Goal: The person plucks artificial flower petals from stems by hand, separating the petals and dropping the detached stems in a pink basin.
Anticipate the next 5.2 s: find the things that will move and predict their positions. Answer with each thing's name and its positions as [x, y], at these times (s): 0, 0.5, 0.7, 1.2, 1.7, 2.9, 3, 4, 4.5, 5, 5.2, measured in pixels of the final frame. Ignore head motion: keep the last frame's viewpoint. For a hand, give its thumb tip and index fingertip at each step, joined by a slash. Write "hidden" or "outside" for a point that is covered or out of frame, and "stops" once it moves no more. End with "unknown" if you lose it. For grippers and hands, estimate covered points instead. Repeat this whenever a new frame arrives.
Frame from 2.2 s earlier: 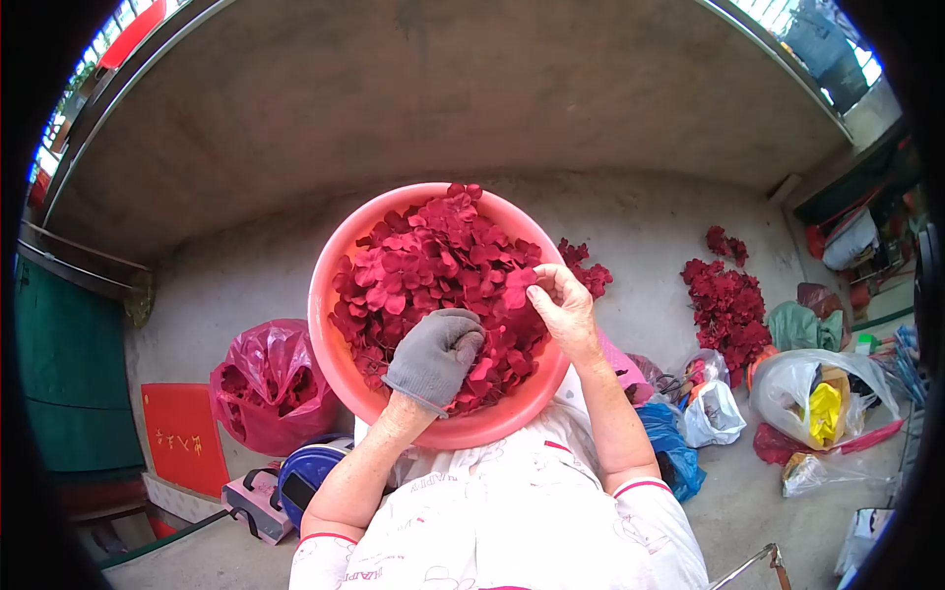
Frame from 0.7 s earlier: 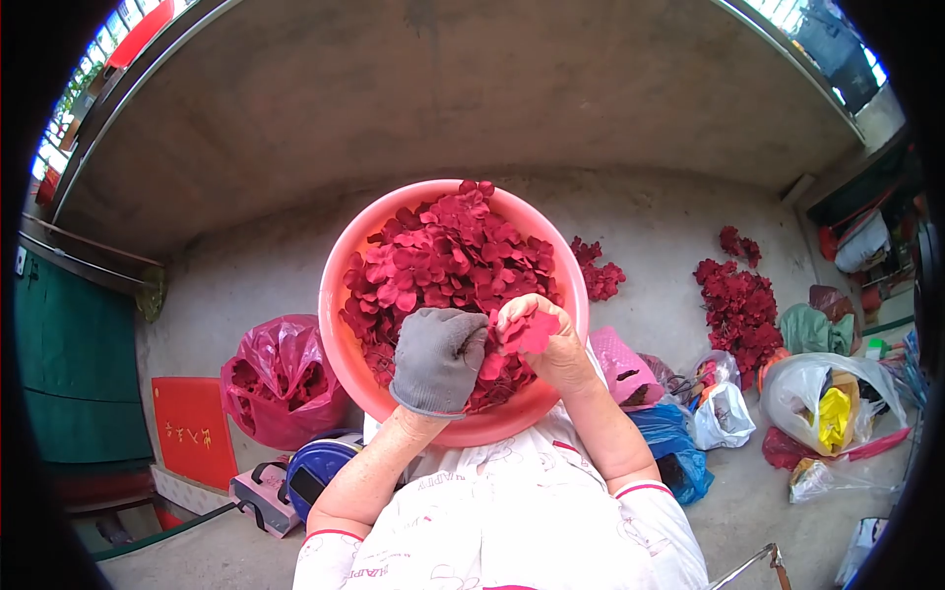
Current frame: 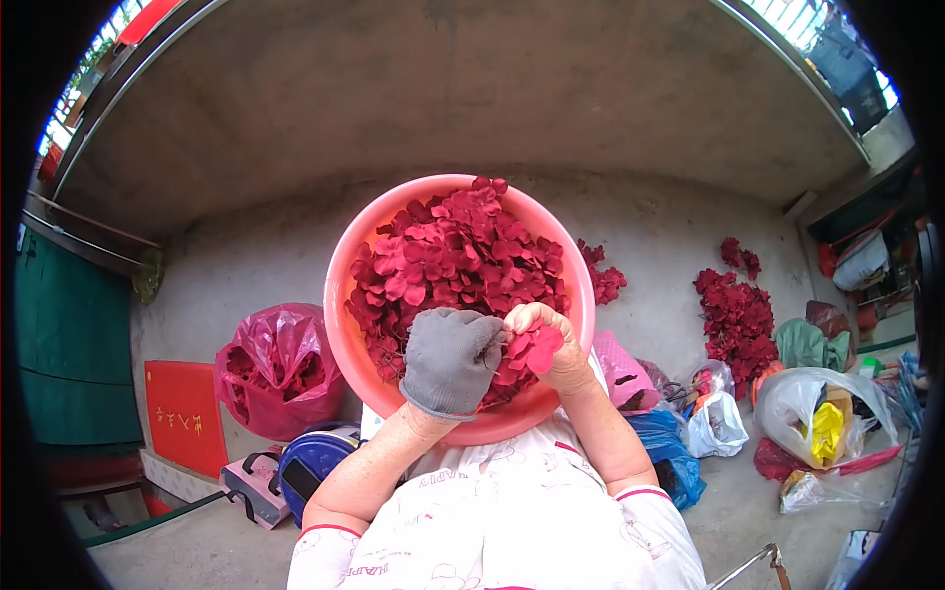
red fabric petal: hidden hidden hidden hidden hidden hidden hidden [541, 305] [536, 326] [525, 318] [521, 325]
left hand: [493, 341]/[497, 333] [492, 341]/[495, 335] [491, 341]/[496, 333] [491, 338]/[495, 334] [494, 337]/[493, 339] [498, 328]/[495, 308] [498, 329]/[494, 311] [489, 325]/[488, 317] [495, 325]/[495, 319] [487, 320]/[485, 316] [487, 320]/[485, 316]
right hand: [533, 336]/[522, 330] [530, 336]/[519, 330] [534, 336]/[520, 331] [535, 333]/[522, 330] [527, 333]/[519, 332] [561, 294]/[554, 275] [559, 297]/[550, 285] [555, 299]/[551, 282] [548, 313]/[537, 305] [536, 311]/[523, 304] [535, 315]/[524, 310]

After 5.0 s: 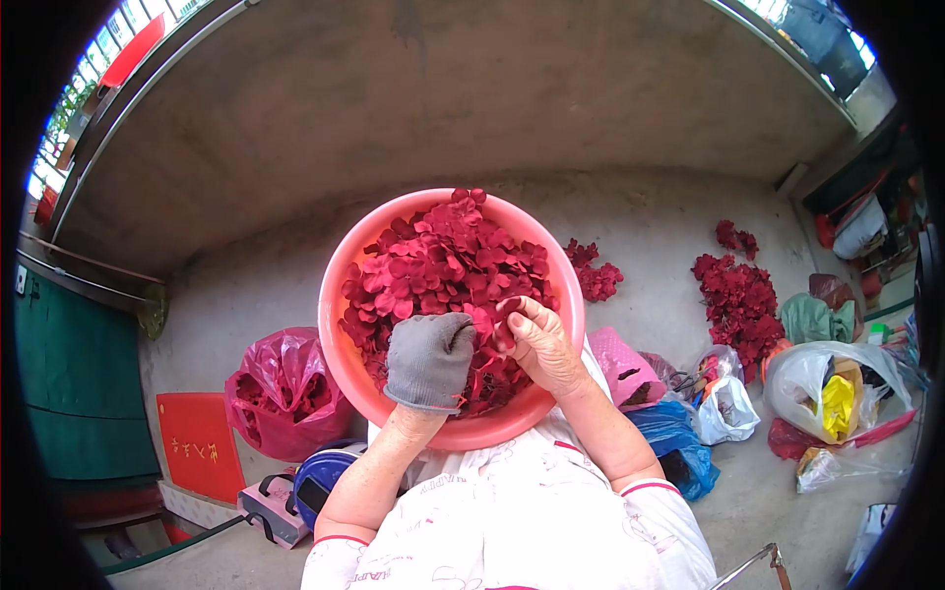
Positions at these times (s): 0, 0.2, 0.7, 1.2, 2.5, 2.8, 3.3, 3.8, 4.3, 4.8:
red artificial flower sprig: [487, 375] [488, 373] [491, 378] [490, 380] [490, 380] [491, 380] [489, 388] [500, 414] [491, 376] [472, 379]
red fabric petal: [506, 322] [504, 329] [504, 340] [501, 344] [500, 344] [499, 346] [510, 358] hidden hidden hidden
red fabric petal: hidden hidden hidden hidden hidden hidden hidden hidden [497, 291] [499, 320]
left hand: [469, 328]/[467, 324] [469, 327]/[467, 323] [475, 339]/[479, 333] [475, 342]/[479, 337] [479, 343]/[477, 347] [476, 343]/[478, 344] [490, 357]/[491, 341] [510, 388]/[515, 384] [477, 340]/[480, 332] [474, 352]/[483, 340]
right hand: [517, 314]/[504, 309] [516, 318]/[505, 314] [518, 329]/[507, 323] [509, 333]/[501, 327] [509, 333]/[497, 329] [504, 335]/[494, 332] [512, 348]/[504, 343] [491, 314]/[492, 299] [505, 296]/[501, 297] [504, 324]/[494, 290]

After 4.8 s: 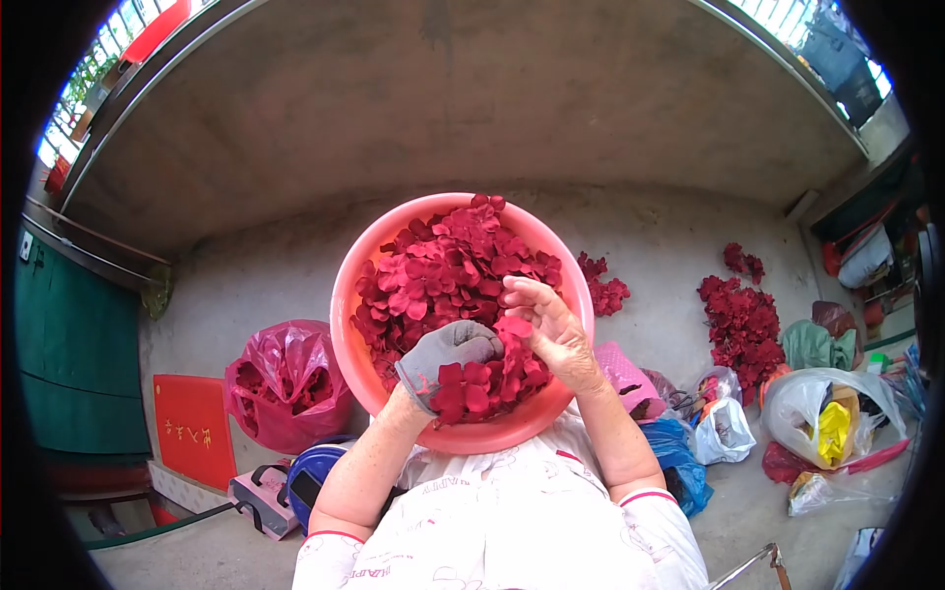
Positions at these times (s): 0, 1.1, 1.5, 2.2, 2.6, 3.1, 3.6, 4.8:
red artificial flower sprig: [481, 383] [499, 391] [499, 393] [497, 390] [460, 353] [616, 267] [603, 287] [603, 287]
red fabric petal: [514, 327] [522, 345] [520, 350] [507, 345] hidden hidden hidden hidden
left hand: [486, 357]/[495, 346] [488, 346]/[490, 338] [491, 350]/[492, 345] [493, 345]/[489, 343] [458, 338]/[465, 305] [459, 319]/[472, 303] [430, 308]/[447, 297] [463, 354]/[463, 344]
right hand: [519, 332]/[512, 297] [533, 340]/[520, 336] [532, 344]/[514, 339] [516, 335]/[505, 331] [482, 361]/[474, 326] [624, 270]/[618, 252] [627, 295]/[622, 283] [508, 352]/[504, 351]

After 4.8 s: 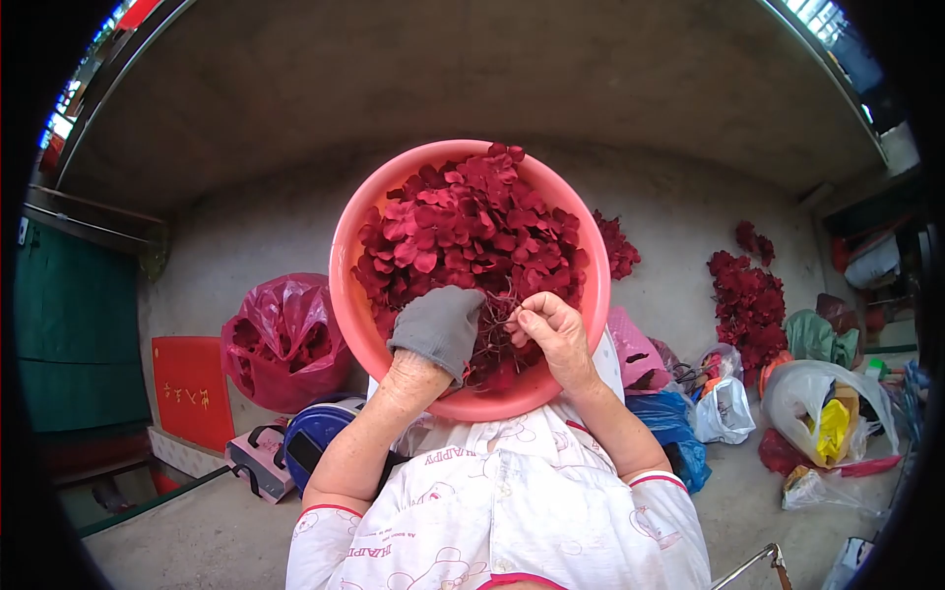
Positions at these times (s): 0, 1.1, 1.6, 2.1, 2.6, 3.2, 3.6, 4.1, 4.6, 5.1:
thin branched plastic stem: [502, 317] [533, 296] [505, 302] [555, 316] [556, 322] [562, 319] [548, 313] [533, 280] [504, 255] [498, 245]
left hand: [475, 313]/[474, 301] [465, 295]/[478, 291] [403, 276]/[405, 262] [546, 304]/[547, 293] [557, 302]/[555, 305] [548, 317]/[555, 305] [549, 310]/[550, 301] [522, 281]/[522, 271] [484, 258]/[485, 252] [479, 258]/[482, 257]
right hand: [524, 312]/[519, 311] [561, 291]/[545, 292] [539, 300]/[523, 303] [559, 307]/[545, 313] [568, 316]/[549, 327] [559, 313]/[558, 336] [561, 311]/[544, 329] [553, 291]/[542, 277] [575, 279]/[570, 265] [558, 297]/[567, 288]

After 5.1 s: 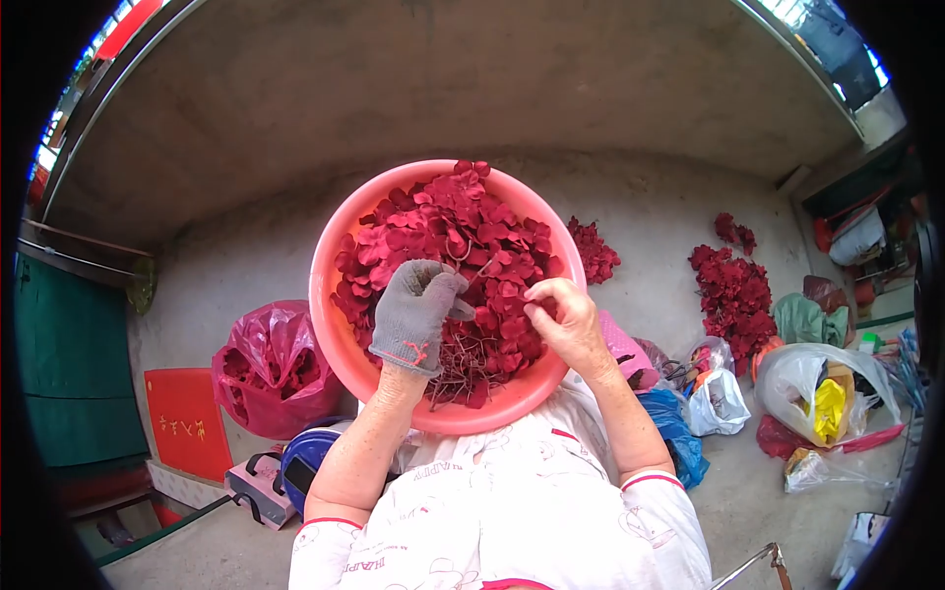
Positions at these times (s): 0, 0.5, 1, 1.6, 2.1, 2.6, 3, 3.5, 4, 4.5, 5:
thin branched plastic stem: [465, 263] [462, 266] [481, 273] [491, 295] [490, 305] [491, 306] [494, 306] [490, 295] [488, 288] [475, 279] [473, 278]
red fabric petal: [537, 305] [531, 308] [518, 292] [511, 299] [512, 305] [516, 307] [516, 307] [514, 310] [514, 303] hidden hidden
left hand: [447, 276]/[451, 276] [461, 285]/[460, 276] [477, 299]/[477, 287] [481, 306]/[482, 295] [479, 308]/[479, 309] [478, 311]/[480, 313] [481, 311]/[482, 311] [481, 310]/[483, 304] [481, 302]/[484, 282] [451, 289]/[454, 274] [455, 285]/[451, 269]
right hand: [531, 308]/[539, 298] [543, 296]/[535, 286] [524, 291]/[511, 286] [523, 299]/[507, 298] [522, 307]/[505, 299] [519, 312]/[510, 306] [514, 311]/[508, 305] [517, 310]/[505, 304] [512, 304]/[504, 297] [537, 294]/[532, 285] [527, 317]/[531, 291]

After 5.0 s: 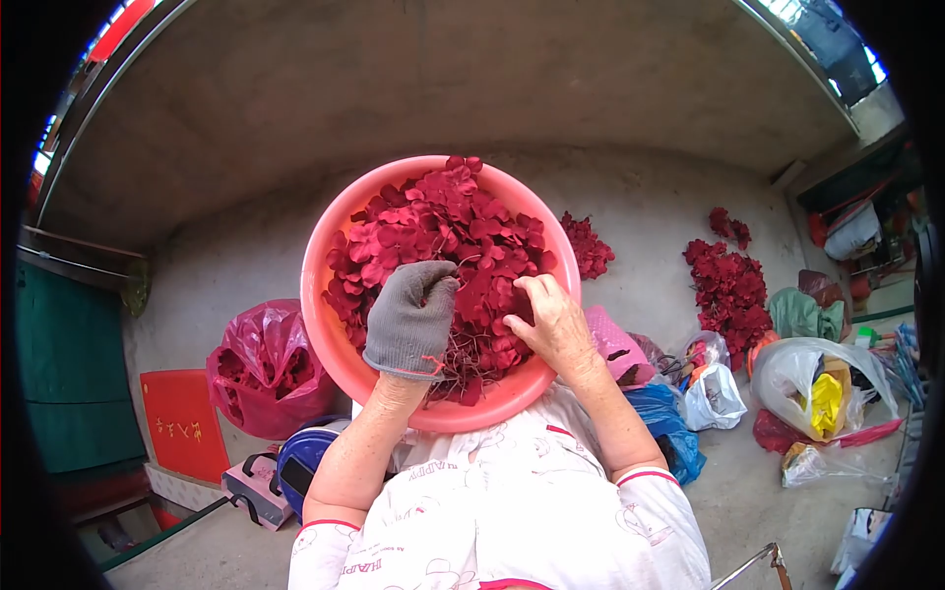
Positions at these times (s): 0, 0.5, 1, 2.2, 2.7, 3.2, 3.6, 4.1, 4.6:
thin branched plastic stem: [465, 274] [470, 274] [472, 274] [461, 270] [461, 269] [475, 274] [463, 269] [479, 282] [480, 291]
red fabric petal: hidden [538, 283] [509, 279] [487, 273] [516, 261] [515, 268] [482, 268] [501, 293] [507, 300]
left hand: [446, 281]/[443, 266] [445, 284]/[446, 269] [457, 285]/[453, 272] [446, 280]/[443, 267] [446, 281]/[442, 270] [460, 285]/[457, 273] [454, 284]/[455, 275] [462, 292]/[465, 281] [469, 295]/[471, 286]
right hand: [521, 313]/[524, 287] [540, 281]/[533, 275] [511, 281]/[506, 273] [504, 288]/[485, 254] [528, 268]/[524, 258] [530, 267]/[519, 256] [499, 271]/[483, 259] [512, 285]/[500, 276] [522, 289]/[514, 284]

